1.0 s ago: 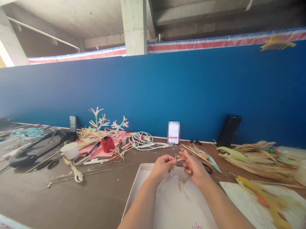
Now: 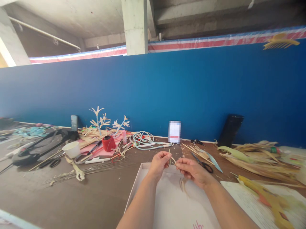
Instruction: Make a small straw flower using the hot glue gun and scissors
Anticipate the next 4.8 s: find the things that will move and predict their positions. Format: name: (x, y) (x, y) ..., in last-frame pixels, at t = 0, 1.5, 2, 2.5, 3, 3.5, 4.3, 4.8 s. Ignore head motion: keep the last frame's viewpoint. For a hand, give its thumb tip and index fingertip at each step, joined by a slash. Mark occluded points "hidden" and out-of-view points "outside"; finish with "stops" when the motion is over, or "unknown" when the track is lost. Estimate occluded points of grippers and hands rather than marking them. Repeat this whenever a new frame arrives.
small straw flower piece: (173, 158) (178, 157) stops
left hand: (171, 154)/(170, 157) (179, 161)/(177, 163) (178, 162)/(177, 164) (178, 163)/(177, 164) (179, 161)/(178, 164) (180, 161)/(177, 162) stops
right hand: (177, 164)/(177, 166) (179, 156)/(179, 157) stops

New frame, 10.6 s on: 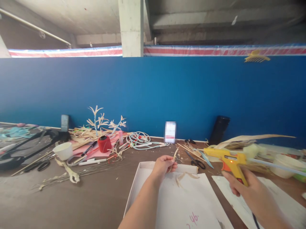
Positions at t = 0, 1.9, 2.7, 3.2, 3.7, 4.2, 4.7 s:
small straw flower piece: (175, 154) (178, 157) (177, 152) (178, 154) (177, 152) (158, 144) (167, 147)
yellow hot glue gun: (230, 160) hidden (203, 160) (206, 170) (190, 181) (238, 159) (228, 161)
pale green corn husk: (251, 151) hidden (197, 153) (202, 172) (181, 171) (160, 155) (160, 155)
left hand: (176, 160)/(174, 160) (178, 161)/(177, 163) (177, 159)/(177, 159) (177, 162)/(177, 163) (176, 159)/(177, 160) (160, 148)/(159, 148) (168, 152)/(168, 152)

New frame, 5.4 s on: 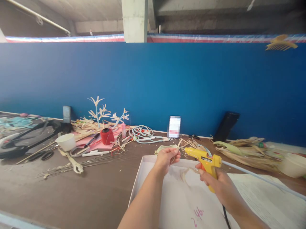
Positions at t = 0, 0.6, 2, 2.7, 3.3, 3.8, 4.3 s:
yellow hot glue gun: (207, 161) (205, 161) (205, 162) (227, 161) (265, 184) (269, 188) (267, 186)
right hand: (200, 168)/(197, 167) (199, 169)/(199, 173) (198, 169)/(202, 178) (220, 168)/(220, 171) (261, 182)/(264, 183) (271, 186)/(268, 184) (261, 177)/(261, 174)

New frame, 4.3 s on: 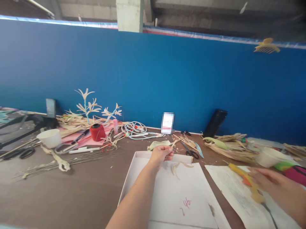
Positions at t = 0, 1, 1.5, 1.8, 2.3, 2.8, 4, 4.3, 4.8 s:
right hand: (241, 167)/(241, 165) (173, 141)/(171, 143) (172, 142)/(171, 143) (172, 142)/(171, 143) (172, 142)/(171, 143) (172, 142)/(170, 143) (172, 142)/(170, 142) (172, 142)/(170, 144) (171, 143)/(168, 144)

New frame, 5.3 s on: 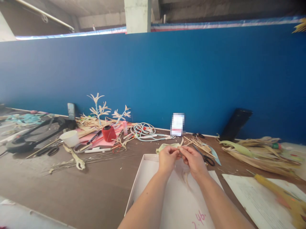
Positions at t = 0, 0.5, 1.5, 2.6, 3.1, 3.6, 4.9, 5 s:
right hand: (181, 147)/(179, 148) (180, 148)/(179, 149) (182, 145)/(178, 148) (178, 149)/(177, 148) (176, 150)/(175, 145) (183, 145)/(181, 144) (185, 145)/(181, 143) (188, 144)/(182, 142)

